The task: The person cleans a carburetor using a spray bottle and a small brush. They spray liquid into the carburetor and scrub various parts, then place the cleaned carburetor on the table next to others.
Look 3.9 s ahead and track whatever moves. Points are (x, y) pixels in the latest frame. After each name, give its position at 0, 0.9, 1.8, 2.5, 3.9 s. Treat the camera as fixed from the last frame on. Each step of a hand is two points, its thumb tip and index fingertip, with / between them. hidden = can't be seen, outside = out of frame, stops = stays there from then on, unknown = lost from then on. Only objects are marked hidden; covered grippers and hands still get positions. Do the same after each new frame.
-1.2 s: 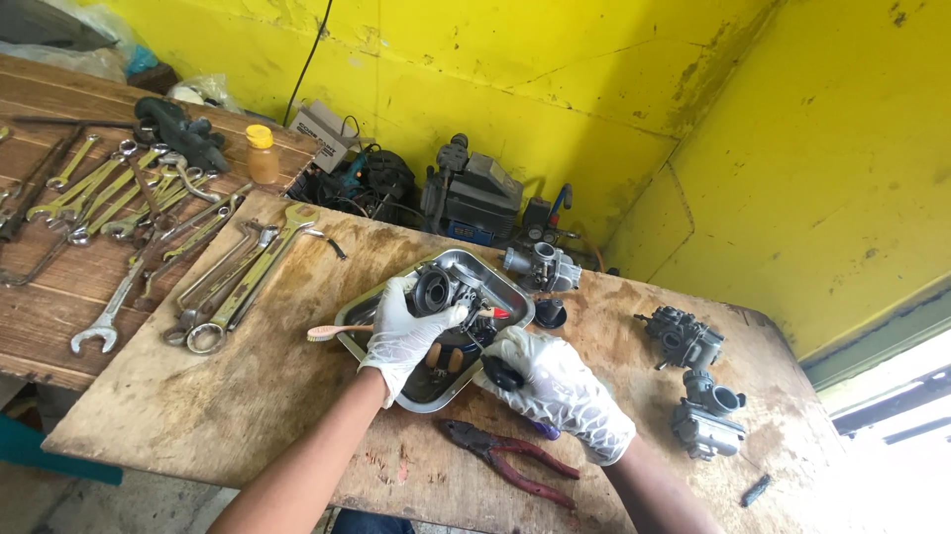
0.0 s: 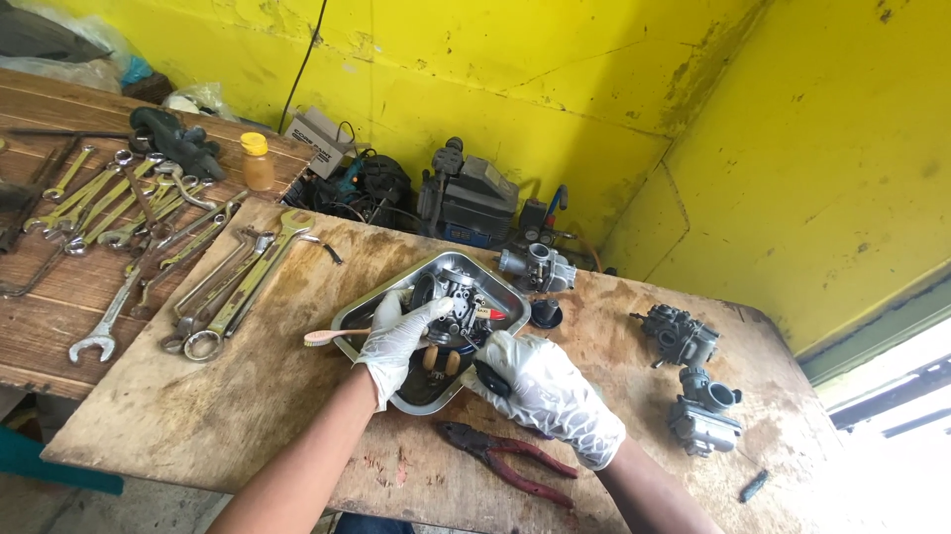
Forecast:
grey metal carburetor body: (449, 304) (440, 299) (447, 309) (454, 316) (476, 304)
clear spray bottle with black nozzle: (495, 380) (522, 359) (518, 362) (521, 360) (607, 384)
left hand: (464, 295)/(440, 297) (469, 325)/(423, 294) (474, 339)/(429, 297) (477, 333)/(441, 300) (469, 324)/(462, 305)
right hand: (478, 388)/(484, 365) (494, 361)/(502, 350) (496, 366)/(506, 349) (493, 355)/(509, 347) (524, 305)/(527, 310)

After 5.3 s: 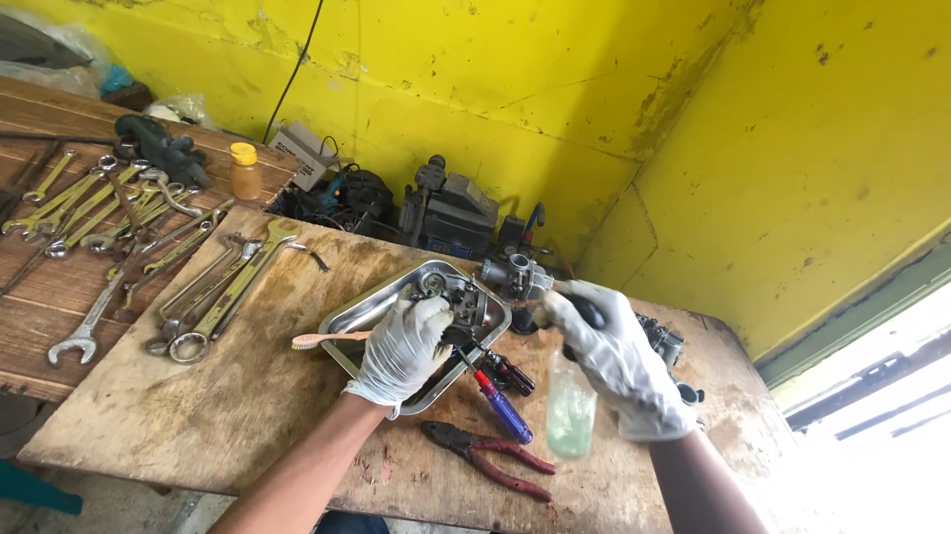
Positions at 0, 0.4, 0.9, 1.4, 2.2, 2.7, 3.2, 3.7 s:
grey metal carburetor body: (453, 304) (457, 306) (424, 289) (398, 293) (423, 296) (432, 308) stops
clear spray bottle with black nozzle: (572, 383) (598, 387) (594, 391) (591, 392) (596, 393) (609, 387) (613, 390) (600, 393)
left hand: (447, 333)/(449, 315) (450, 335)/(446, 311) (435, 316)/(389, 277) (416, 314)/(375, 291) (437, 318)/(387, 289) (443, 278)/(408, 249) (462, 286)/(439, 265) (347, 317)/(314, 291)
right hand: (531, 302)/(527, 316) (603, 316)/(613, 302) (585, 337)/(601, 322) (588, 333)/(600, 324) (583, 334)/(596, 321) (591, 342)/(605, 332) (591, 347)/(607, 333) (588, 351)/(600, 323)

